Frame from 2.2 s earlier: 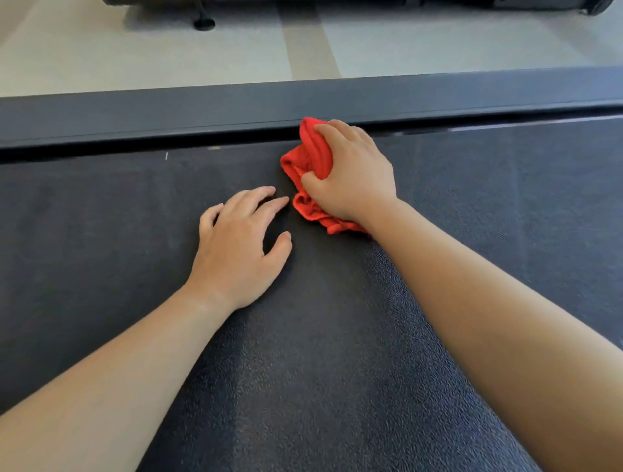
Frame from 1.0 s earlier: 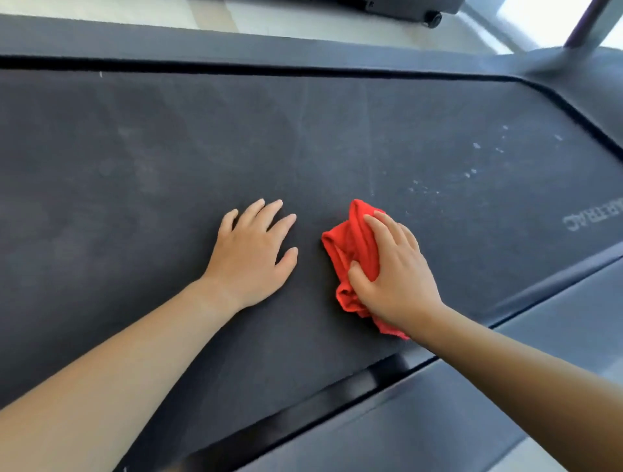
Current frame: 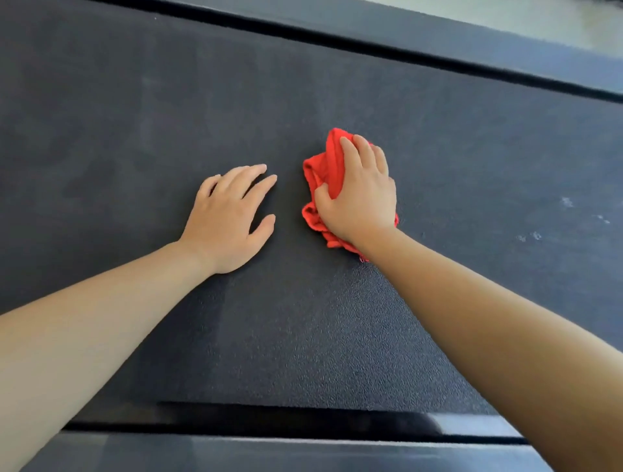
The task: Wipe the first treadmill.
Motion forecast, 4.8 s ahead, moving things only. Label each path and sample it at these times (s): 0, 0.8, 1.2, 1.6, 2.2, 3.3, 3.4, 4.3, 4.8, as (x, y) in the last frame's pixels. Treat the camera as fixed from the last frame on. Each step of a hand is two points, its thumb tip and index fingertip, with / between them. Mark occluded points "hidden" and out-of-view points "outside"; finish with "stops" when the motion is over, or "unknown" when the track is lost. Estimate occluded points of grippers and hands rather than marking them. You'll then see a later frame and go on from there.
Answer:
red cleaning cloth: (337, 190) (334, 123) (323, 84) (346, 140) (360, 181) (427, 276) (422, 259) (388, 95) (388, 101)
left hand: (270, 216)/(271, 178) (293, 121)/(293, 91) (294, 120)/(295, 92) (294, 122)/(294, 93) (311, 220)/(301, 183) (371, 254)/(368, 212) (373, 236)/(371, 196) (356, 120)/(350, 92) (355, 121)/(350, 94)
right hand: (324, 183)/(343, 140) (323, 113)/(337, 82) (313, 74)/(325, 36) (338, 138)/(357, 98) (353, 180)/(366, 138) (423, 279)/(436, 230) (415, 256)/(430, 210) (382, 86)/(396, 53) (382, 91)/(395, 57)

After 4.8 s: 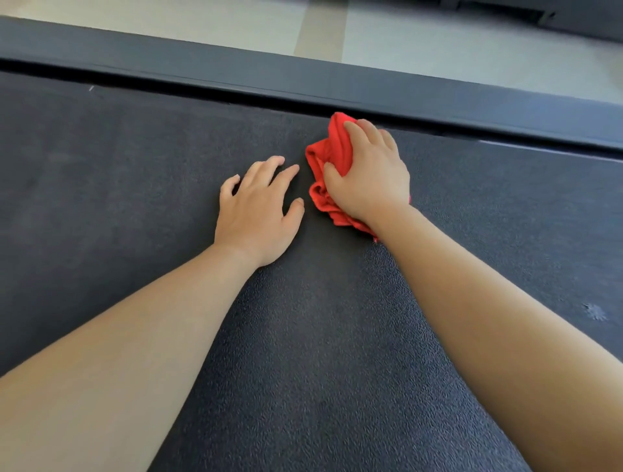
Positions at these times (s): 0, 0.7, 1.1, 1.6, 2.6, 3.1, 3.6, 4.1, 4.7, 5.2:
red cleaning cloth: (341, 171) (491, 440) (507, 458) outside (410, 171) (508, 287) (472, 201) (474, 206) (612, 469) outside
left hand: (296, 197)/(293, 164) (381, 385)/(367, 317) (401, 456)/(397, 382) (404, 466)/(404, 387) (390, 220)/(384, 184) (392, 221)/(381, 186) (390, 221)/(380, 187) (390, 220)/(383, 186) (483, 402)/(456, 335) outside/(490, 434)
right hand: (329, 161)/(346, 122) (481, 447)/(499, 363) (484, 454)/(497, 371) outside/(519, 467) (408, 164)/(414, 125) (501, 286)/(518, 228) (467, 193)/(481, 151) (470, 203)/(482, 156) outside/(598, 385) outside/(612, 397)

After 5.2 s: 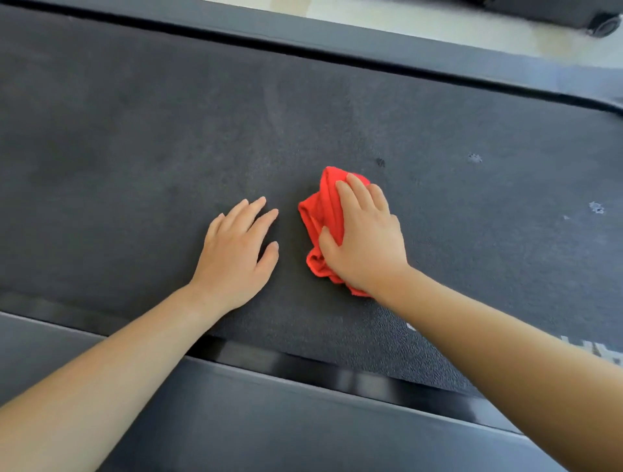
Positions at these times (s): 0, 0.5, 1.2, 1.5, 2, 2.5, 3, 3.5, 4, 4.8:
red cleaning cloth: (334, 229) (393, 223) (382, 136) (369, 97) (393, 150) (433, 165) (444, 133) (431, 103) (443, 186) (408, 236)
left hand: (273, 245)/(273, 213) (327, 241)/(333, 209) (332, 126)/(335, 104) (332, 127)/(336, 105) (332, 127)/(337, 106) (359, 132)/(362, 112) (403, 133)/(402, 111) (403, 134)/(402, 112) (391, 143)/(393, 124) (339, 234)/(350, 207)
right hand: (327, 228)/(341, 184) (386, 219)/(405, 180) (377, 129)/(389, 101) (365, 87)/(377, 65) (388, 148)/(405, 118) (430, 162)/(451, 129) (441, 125)/(456, 102) (430, 97)/(444, 71) (441, 182)/(460, 147) (400, 235)/(420, 199)

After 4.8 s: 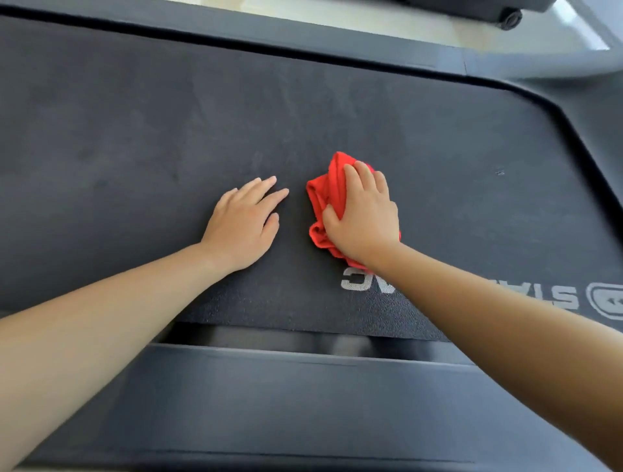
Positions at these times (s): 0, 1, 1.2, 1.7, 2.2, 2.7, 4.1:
red cleaning cloth: (338, 207) (410, 225) (416, 177) (417, 119) (410, 107) (414, 106) (501, 268)
left hand: (275, 212)/(284, 186) (366, 200)/(365, 168) (381, 170)/(382, 142) (385, 120)/(378, 94) (388, 120)/(379, 96) (385, 123)/(378, 99) (432, 253)/(440, 220)
right hand: (330, 206)/(345, 173) (408, 212)/(426, 185) (414, 167)/(429, 149) (415, 109)/(428, 92) (407, 103)/(422, 81) (412, 98)/(425, 78) (500, 262)/(519, 230)

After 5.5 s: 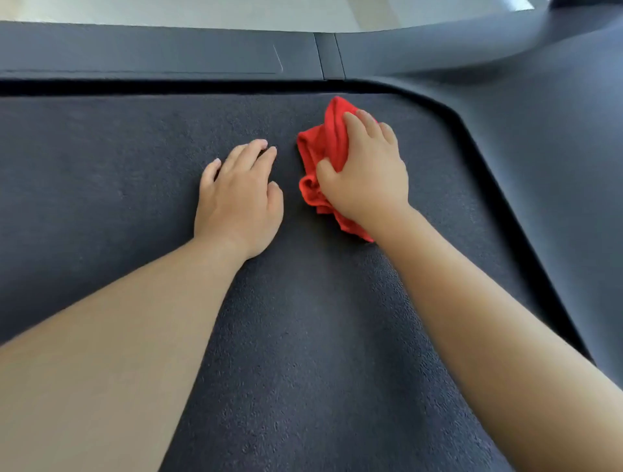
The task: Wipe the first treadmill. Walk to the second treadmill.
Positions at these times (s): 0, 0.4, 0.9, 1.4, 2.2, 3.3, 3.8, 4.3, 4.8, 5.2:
red cleaning cloth: (333, 165) (415, 246) (394, 147) (432, 184) outside outside outside hidden hidden hidden
left hand: (269, 179)/(271, 143) (288, 187)/(276, 151) (355, 177)/(345, 145) (366, 178)/(349, 145) (369, 436)/(373, 362) outside unknown
right hand: (326, 159)/(343, 127) (409, 238)/(430, 196) (387, 138)/(401, 113) (433, 182)/(445, 146) outside/(484, 439) outside/(264, 415) outside unknown

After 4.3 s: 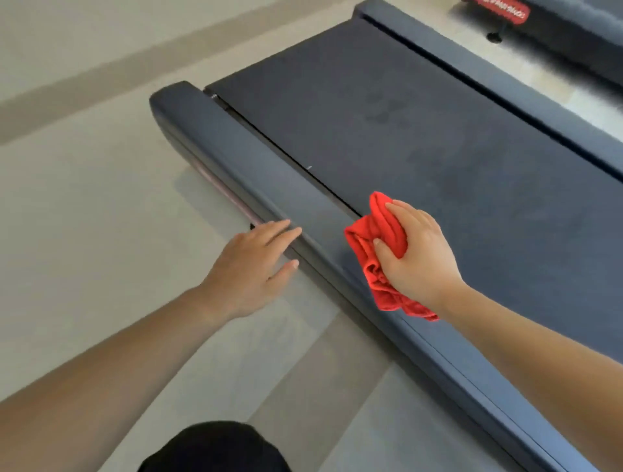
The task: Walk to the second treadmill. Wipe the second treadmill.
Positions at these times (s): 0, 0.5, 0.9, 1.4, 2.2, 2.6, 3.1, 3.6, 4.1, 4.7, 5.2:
red cleaning cloth: (383, 253) (130, 125) outside hidden hidden hidden outside outside outside outside outside
left hand: (295, 258)/(298, 226) (62, 178)/(65, 145) outside unknown
right hand: (379, 242)/(383, 206) (118, 118)/(101, 74) outside unknown

